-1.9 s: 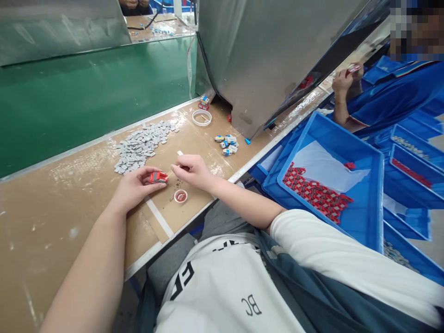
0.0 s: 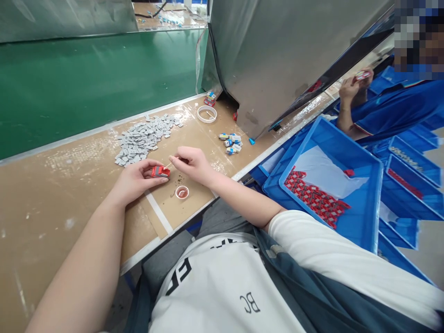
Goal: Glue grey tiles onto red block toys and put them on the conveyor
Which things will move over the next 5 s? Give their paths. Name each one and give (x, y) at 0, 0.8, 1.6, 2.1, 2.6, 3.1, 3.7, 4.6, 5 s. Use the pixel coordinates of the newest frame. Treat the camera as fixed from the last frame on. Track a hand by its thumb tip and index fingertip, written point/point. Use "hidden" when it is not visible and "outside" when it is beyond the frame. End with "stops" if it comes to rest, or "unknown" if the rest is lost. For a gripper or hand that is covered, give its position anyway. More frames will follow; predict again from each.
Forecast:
red block toy: (159, 172) (159, 172) (160, 173) (159, 172) (159, 172) (159, 171) (155, 168) (138, 158) (138, 157)
thin glue swab: (169, 166) (168, 169) (168, 169) (169, 168) (171, 166) (184, 187) (186, 191) stops
blue, white and yellow toy piece: hidden hidden hidden hidden hidden hidden hidden (151, 141) (146, 150)
left hand: (172, 179)/(164, 168) (172, 179)/(164, 168) (171, 179)/(164, 168) (171, 180)/(164, 169) (172, 179)/(164, 168) (173, 178)/(164, 168) (166, 172)/(161, 164) (149, 157)/(144, 154) (149, 159)/(141, 155)
right hand: (169, 157)/(180, 165) (169, 163)/(185, 169) (169, 162)/(185, 168) (170, 161)/(185, 167) (173, 159)/(186, 166) (180, 179)/(197, 182) (222, 138)/(221, 134) (149, 138)/(146, 139) (144, 156)/(138, 150)

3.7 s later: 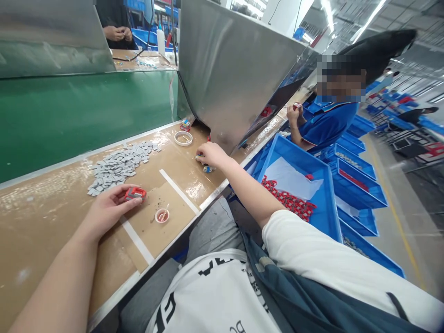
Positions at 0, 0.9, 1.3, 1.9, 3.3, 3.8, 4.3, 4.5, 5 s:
red block toy: (135, 194) (116, 186) (116, 186) (117, 190) (144, 197) (141, 198) (143, 195) (140, 200) (128, 204)
blue, white and yellow toy piece: hidden (130, 169) (125, 178) (118, 182) (138, 192) (137, 193) (138, 190) (136, 194) (127, 195)
left hand: (145, 197)/(141, 190) (127, 185)/(122, 182) (128, 187)/(120, 183) (124, 181)/(119, 188) (145, 199)/(142, 195) (142, 199)/(143, 200) unknown
right hand: (200, 159)/(199, 156) (128, 167)/(125, 167) (123, 184)/(116, 179) (122, 197)/(106, 175) (136, 210)/(152, 198) (135, 213)/(156, 197) (139, 209)/(154, 197) (134, 210)/(149, 198) (126, 216)/(144, 197)

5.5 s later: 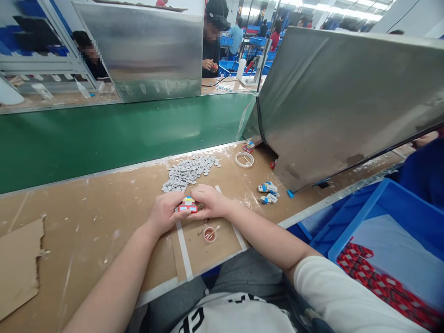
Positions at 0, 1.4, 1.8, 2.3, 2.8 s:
red block toy: (187, 208) (177, 193) (130, 191) (121, 193) (174, 170)
blue, white and yellow toy piece: (188, 200) (175, 186) (139, 185) (132, 188) (170, 166)
left hand: (191, 210)/(178, 211) (184, 193)/(180, 180) (119, 188)/(146, 181) (115, 191)/(149, 179) (172, 186)/(161, 169)
right hand: (183, 218)/(200, 205) (181, 193)/(179, 192) (190, 181)/(187, 187) (186, 185)/(186, 190) (165, 178)/(169, 174)

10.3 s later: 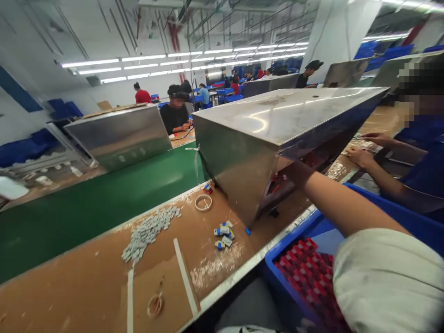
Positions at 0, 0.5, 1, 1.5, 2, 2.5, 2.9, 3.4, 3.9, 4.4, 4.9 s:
thin glue swab: (158, 301) (158, 301) (158, 301) (158, 301) (161, 300) (158, 300) (159, 296) (160, 270) (157, 303) (159, 266) (159, 263)
handful of red block toys: hidden (245, 259) (165, 264) (183, 236) stops
red block toy: hidden hidden (146, 258) (128, 266) (134, 270) (140, 270) (148, 268) (151, 271) stops

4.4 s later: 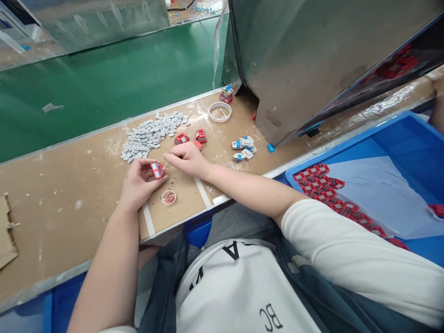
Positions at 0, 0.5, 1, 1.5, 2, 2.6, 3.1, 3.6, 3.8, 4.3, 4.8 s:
thin glue swab: (165, 165) (164, 163) (170, 191) stops
red block toy: (157, 170) (158, 171) (155, 168) (143, 167) (141, 166) (141, 166) (139, 165) (143, 167) (143, 167) (146, 168) (147, 168)
small grey tile: hidden hidden hidden (185, 121) (155, 138) (149, 146) (147, 151) (147, 160) (147, 159) (150, 163) hidden
left hand: (169, 178)/(155, 164) (170, 180)/(156, 165) (168, 179)/(152, 163) (159, 173)/(147, 158) (155, 171)/(142, 158) (154, 171)/(140, 158) (153, 169)/(137, 158) (157, 170)/(141, 158) (157, 170)/(143, 158) (157, 171)/(146, 159) (159, 174)/(144, 159)
right hand: (162, 154)/(183, 160) (158, 156)/(179, 162) (161, 192)/(183, 186) (188, 122)/(191, 124) (147, 136)/(158, 138) (149, 151)/(148, 146) (145, 155)/(150, 151) (145, 163)/(147, 162) (147, 160)/(148, 161) (152, 165)/(152, 166) (149, 165)/(154, 170)

